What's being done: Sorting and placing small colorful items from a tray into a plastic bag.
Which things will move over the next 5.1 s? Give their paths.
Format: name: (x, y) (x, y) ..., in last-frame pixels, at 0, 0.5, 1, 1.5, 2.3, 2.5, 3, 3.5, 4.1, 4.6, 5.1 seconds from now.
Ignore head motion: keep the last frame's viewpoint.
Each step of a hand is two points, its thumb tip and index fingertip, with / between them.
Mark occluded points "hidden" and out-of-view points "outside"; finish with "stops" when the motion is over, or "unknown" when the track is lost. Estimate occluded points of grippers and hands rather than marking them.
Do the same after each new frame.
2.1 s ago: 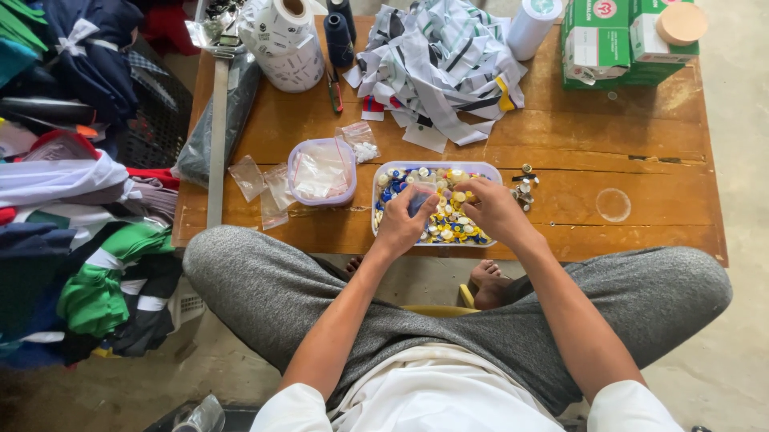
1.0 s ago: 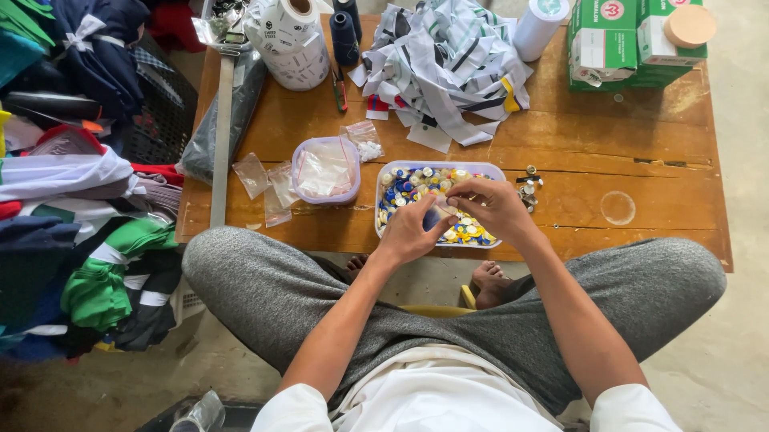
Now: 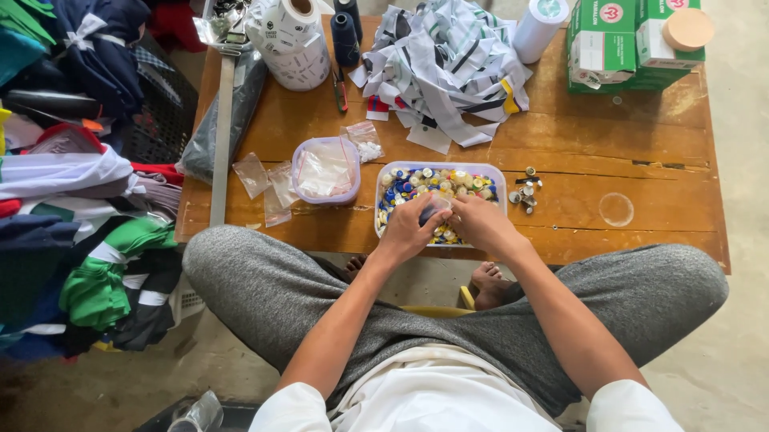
left hand: (450, 212)/(432, 214) (451, 212)/(434, 214) (450, 211)/(436, 215) (455, 211)/(435, 207) (444, 203)/(425, 200) (448, 208)/(428, 204) (450, 209)/(429, 204) (450, 223)/(438, 211) (456, 222)/(438, 222) stops
right hand: (453, 220)/(455, 214) (452, 223)/(455, 216) (454, 225)/(455, 217) (462, 201)/(456, 192) (467, 199)/(458, 192) (462, 205)/(453, 199) (464, 208)/(459, 199) (453, 203)/(452, 193) (453, 206)/(449, 195) (451, 226)/(455, 215) (458, 219)/(454, 207)

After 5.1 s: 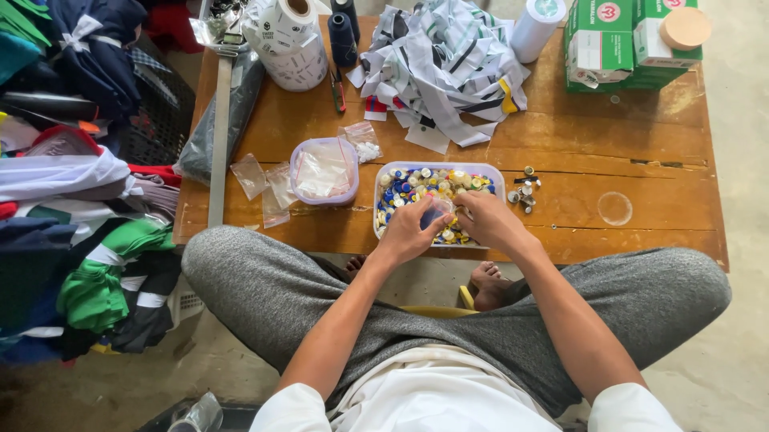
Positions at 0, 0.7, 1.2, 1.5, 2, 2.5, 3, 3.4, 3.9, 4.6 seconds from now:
left hand: (454, 217)/(435, 218) (454, 217)/(434, 219) (452, 216)/(435, 219) (452, 218)/(434, 220) (453, 217)/(434, 219) (453, 217)/(435, 219) (453, 217)/(436, 220) (454, 217)/(436, 219) (454, 216)/(437, 218) (449, 220)/(440, 199)

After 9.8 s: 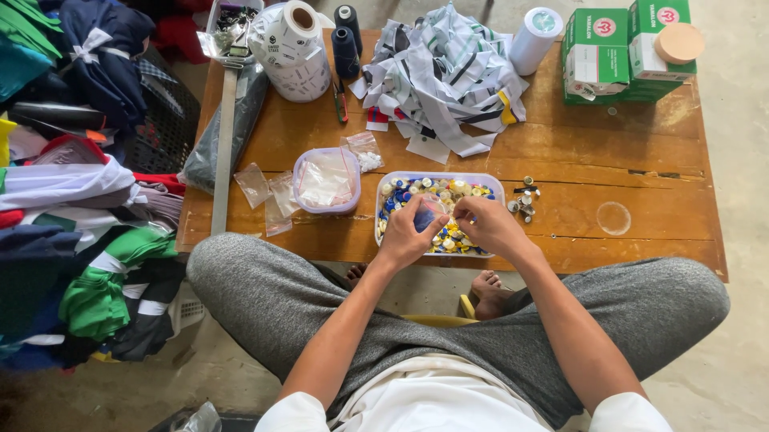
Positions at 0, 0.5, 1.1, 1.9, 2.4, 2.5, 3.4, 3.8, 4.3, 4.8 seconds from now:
left hand: (449, 219)/(438, 201) (450, 219)/(439, 202) (449, 218)/(438, 203) (449, 218)/(440, 203) (449, 218)/(440, 203) (448, 218)/(440, 204) (448, 216)/(436, 206) (452, 224)/(437, 205) (442, 211)/(428, 204) (460, 228)/(441, 220)
right hand: (459, 226)/(459, 215) (458, 227)/(458, 217) (460, 226)/(457, 214) (460, 227)/(458, 218) (461, 227)/(460, 218) (461, 227)/(459, 218) (466, 215)/(461, 206) (478, 194)/(475, 183) (474, 200)/(466, 187) (454, 210)/(450, 200)

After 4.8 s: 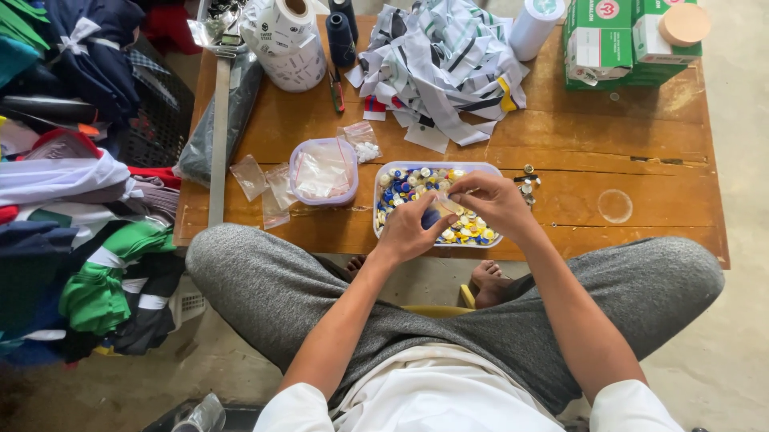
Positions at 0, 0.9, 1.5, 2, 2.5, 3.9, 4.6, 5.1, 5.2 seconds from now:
small clear plastic bag of blue buttons: (437, 211) (424, 194) (420, 191) (422, 199) (441, 211) (435, 207) stops
left hand: (458, 218)/(439, 211) (440, 202)/(431, 185) (442, 190)/(430, 187) (449, 197)/(429, 197) (463, 219)/(443, 210) (451, 206)/(441, 209) (450, 204)/(439, 211) (449, 204)/(439, 204) (450, 203)/(438, 205)
right hand: (453, 199)/(448, 189) (444, 211)/(439, 199) (468, 185)/(458, 177) (460, 201)/(454, 193) (456, 203)/(452, 195) (459, 204)/(453, 191) (465, 186)/(457, 180) (477, 180)/(461, 171) (476, 188)/(461, 170)

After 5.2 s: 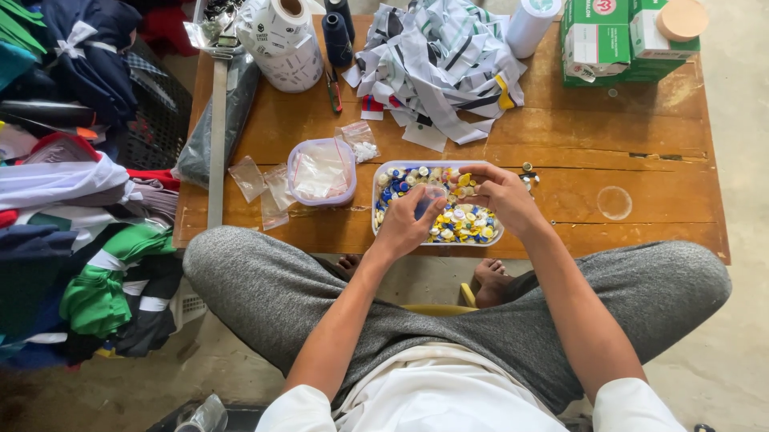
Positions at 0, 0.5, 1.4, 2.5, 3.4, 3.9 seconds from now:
left hand: (448, 202)/(437, 203) (448, 201)/(436, 203) (450, 207)/(444, 199) (446, 208)/(436, 187) (449, 206)/(435, 192) (445, 202)/(431, 202)
right hand: (475, 186)/(459, 168) (470, 183)/(457, 170) (453, 189)/(452, 179) (447, 218)/(444, 206) (450, 199)/(449, 189) (454, 198)/(447, 189)

